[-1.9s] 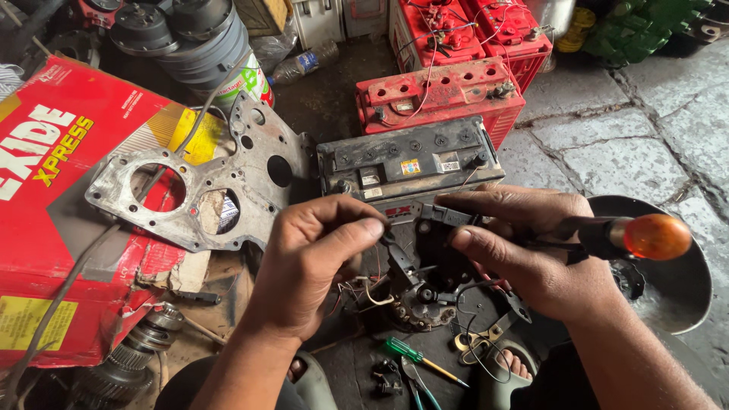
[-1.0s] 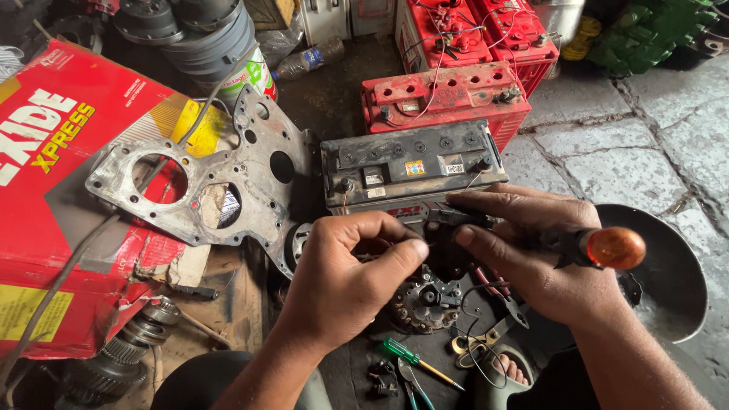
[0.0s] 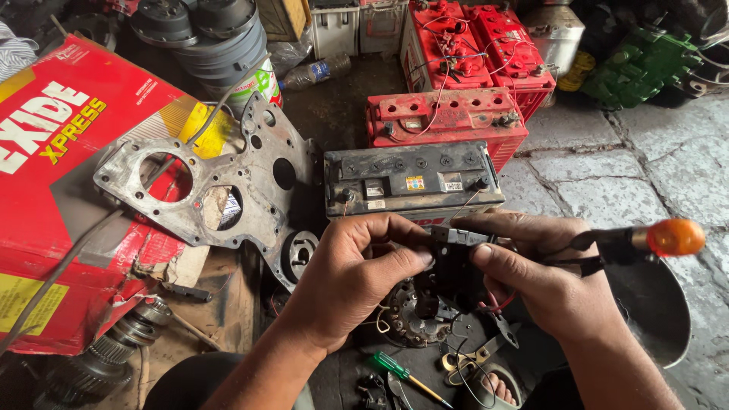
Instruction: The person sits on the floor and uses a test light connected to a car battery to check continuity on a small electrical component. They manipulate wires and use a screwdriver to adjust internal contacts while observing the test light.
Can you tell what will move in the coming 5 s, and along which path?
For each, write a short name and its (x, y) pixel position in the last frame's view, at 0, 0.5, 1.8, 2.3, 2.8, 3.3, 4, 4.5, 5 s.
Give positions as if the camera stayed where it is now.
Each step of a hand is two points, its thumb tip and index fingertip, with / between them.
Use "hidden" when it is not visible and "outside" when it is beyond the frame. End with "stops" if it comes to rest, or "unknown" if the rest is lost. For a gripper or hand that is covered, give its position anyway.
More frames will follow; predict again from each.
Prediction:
black alternator voltage regulator: (453, 260) (453, 258) (401, 241) (406, 242) (411, 246) (407, 242) (398, 236) (403, 233) (404, 237)
wired test light with amber bulb: (629, 243) (618, 238) (642, 174) (628, 213) (617, 214) (616, 212) (589, 186) (589, 207) (571, 217)
left hand: (422, 257)/(436, 252) (425, 261)/(437, 256) (371, 212)/(404, 201) (375, 216)/(390, 215) (382, 222)/(395, 222) (376, 219)/(390, 220) (362, 210)/(383, 209) (363, 208)/(387, 204) (366, 211)/(379, 213)
right hand: (479, 251)/(461, 226) (474, 251)/(457, 226) (573, 187)/(492, 233) (500, 226)/(492, 218) (484, 221)/(471, 211) (488, 217)/(477, 209) (554, 181)/(486, 231) (476, 209)/(480, 203) (468, 206)/(467, 200)

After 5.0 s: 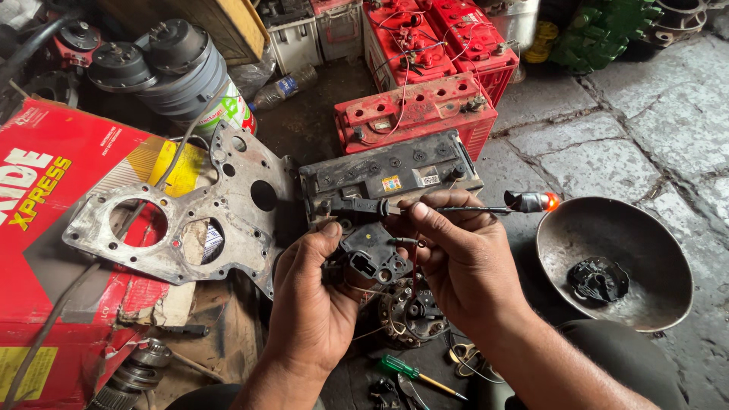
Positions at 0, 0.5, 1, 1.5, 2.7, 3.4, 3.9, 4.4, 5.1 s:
black alternator voltage regulator: (368, 247) (368, 234) (414, 280) (415, 317) (415, 325) stops
wired test light with amber bulb: (524, 203) (521, 186) (563, 285) (548, 327) (560, 332) (554, 326) (557, 325) (560, 323) (556, 332)
left hand: (325, 229)/(340, 228) (329, 213)/(347, 207) (375, 276)/(394, 261) (381, 315)/(398, 301) (377, 318)/(400, 307) (374, 319)/(395, 308) (374, 318)/(392, 309) (374, 317)/(392, 307) (373, 319)/(396, 304)
right hand: (425, 208)/(425, 201) (424, 191)/(425, 185) (472, 255)/(473, 250) (473, 293)/(472, 291) (465, 294)/(465, 285) (461, 295)/(458, 284) (458, 296)/(460, 284) (459, 294)/(461, 284) (453, 299)/(454, 289)

